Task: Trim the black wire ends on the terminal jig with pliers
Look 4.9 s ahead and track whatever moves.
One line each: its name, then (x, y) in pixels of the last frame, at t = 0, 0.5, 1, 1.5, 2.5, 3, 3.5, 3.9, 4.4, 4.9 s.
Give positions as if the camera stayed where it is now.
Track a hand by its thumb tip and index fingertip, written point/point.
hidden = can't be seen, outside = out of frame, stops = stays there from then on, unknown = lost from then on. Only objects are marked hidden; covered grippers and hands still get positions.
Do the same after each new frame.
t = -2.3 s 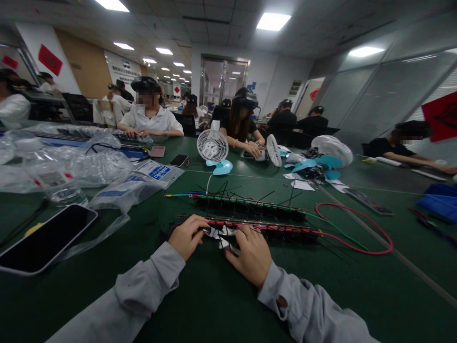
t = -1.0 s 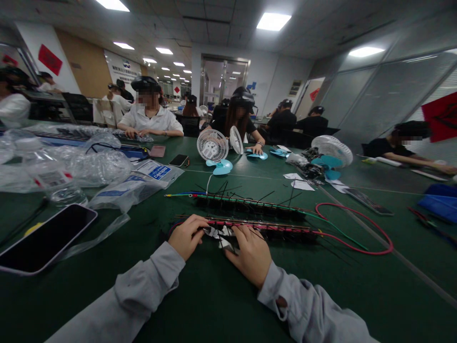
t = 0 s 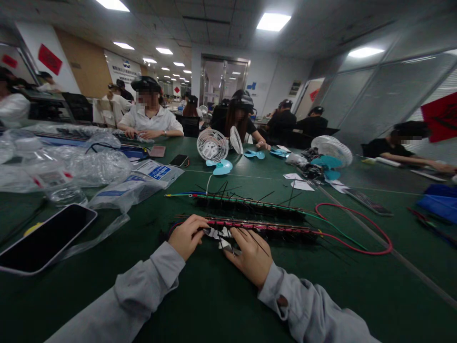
right hand: (227, 245)/(229, 229) (227, 246)/(229, 230) (228, 246)/(234, 242) (228, 246)/(234, 241) (228, 248)/(233, 245) (227, 249)/(234, 247) (230, 247)/(232, 240) stops

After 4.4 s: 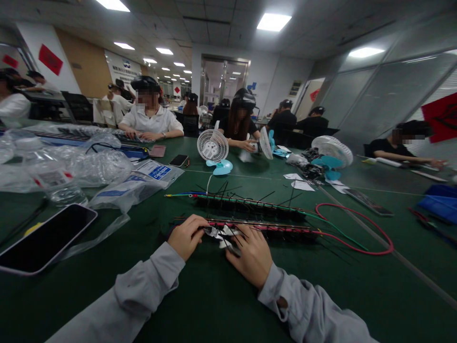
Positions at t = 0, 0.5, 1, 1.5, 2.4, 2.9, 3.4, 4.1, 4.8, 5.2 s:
right hand: (230, 248)/(231, 239) (229, 249)/(231, 242) (229, 242)/(231, 254) (235, 249)/(231, 258) (237, 256)/(228, 252) (237, 255)/(237, 257) (236, 255)/(232, 247) (233, 255)/(229, 242) (231, 253)/(225, 238) (231, 251)/(226, 237)

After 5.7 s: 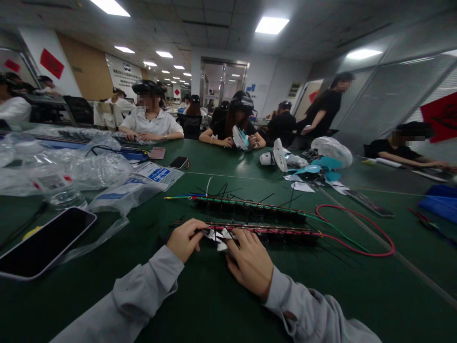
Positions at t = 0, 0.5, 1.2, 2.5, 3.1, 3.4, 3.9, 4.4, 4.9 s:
right hand: (230, 255)/(226, 242) (232, 255)/(226, 242) (228, 251)/(232, 232) (231, 253)/(231, 233) (232, 254)/(233, 245) (232, 252)/(235, 248) (232, 255)/(233, 244) stops

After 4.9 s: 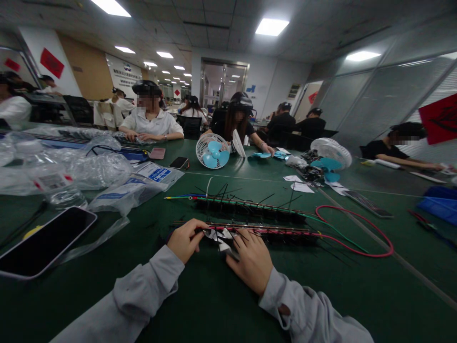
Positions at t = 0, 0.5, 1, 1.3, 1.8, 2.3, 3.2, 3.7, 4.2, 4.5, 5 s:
right hand: (231, 252)/(231, 241) (230, 251)/(231, 242) (231, 251)/(232, 236) (230, 252)/(230, 231) (227, 253)/(230, 232) (229, 253)/(229, 232) (229, 253)/(229, 233) (231, 252)/(233, 238) (230, 252)/(234, 248) stops

